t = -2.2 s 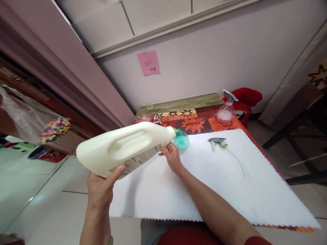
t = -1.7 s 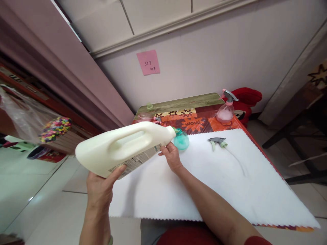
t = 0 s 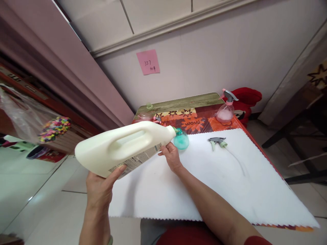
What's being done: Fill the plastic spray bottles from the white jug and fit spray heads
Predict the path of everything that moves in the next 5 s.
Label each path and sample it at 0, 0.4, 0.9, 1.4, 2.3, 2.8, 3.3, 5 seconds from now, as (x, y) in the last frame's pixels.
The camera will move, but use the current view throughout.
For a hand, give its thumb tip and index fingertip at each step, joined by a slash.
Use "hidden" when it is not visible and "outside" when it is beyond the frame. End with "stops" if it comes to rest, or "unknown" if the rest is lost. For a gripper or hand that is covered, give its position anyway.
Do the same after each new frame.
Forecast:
white plastic jug: (124, 148) (124, 147) (124, 148) (124, 148) (124, 148) (124, 148) (125, 149) (117, 161)
right hand: (160, 147)/(159, 143) (160, 147)/(159, 143) (160, 147)/(159, 144) (160, 147)/(159, 144) (159, 146)/(159, 143) (160, 146)/(159, 144) (159, 147)/(159, 143) (151, 166)/(150, 159)

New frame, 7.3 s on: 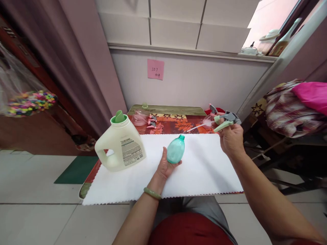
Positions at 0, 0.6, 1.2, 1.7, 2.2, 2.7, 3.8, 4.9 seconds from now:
gray and green spray head with tube: (227, 120) (222, 123) (202, 136) (199, 135) (197, 135) (197, 134) (192, 132) (192, 130)
left hand: (165, 146)/(175, 148) (165, 146)/(176, 147) (170, 147)/(177, 148) (166, 147)/(181, 149) (165, 146)/(182, 153) (167, 146)/(185, 160) (173, 148)/(179, 150) (179, 156)/(183, 153)
right hand: (220, 118)/(219, 116) (213, 122)/(212, 118) (198, 135)/(194, 133) (193, 135)/(189, 136) (192, 136)/(187, 134) (191, 136)/(185, 135) (188, 133)/(184, 136) (188, 134)/(186, 137)

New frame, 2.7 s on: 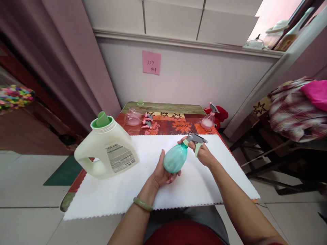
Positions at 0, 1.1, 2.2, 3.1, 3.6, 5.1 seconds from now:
green plastic spray bottle: (175, 158) (176, 155) (178, 158) (177, 154) (178, 157) (190, 163)
gray and green spray head with tube: (196, 140) (191, 137) (190, 134) (192, 131) (194, 132) (227, 143)
left hand: (162, 150)/(182, 166) (169, 154)/(176, 155) (175, 164)/(179, 158) (166, 152)/(176, 154) (167, 152)/(178, 156) (198, 171)/(165, 149)
right hand: (189, 142)/(182, 140) (185, 139)/(181, 140) (185, 139)/(184, 142) (192, 135)/(186, 136) (197, 136)/(188, 137) (220, 138)/(209, 143)

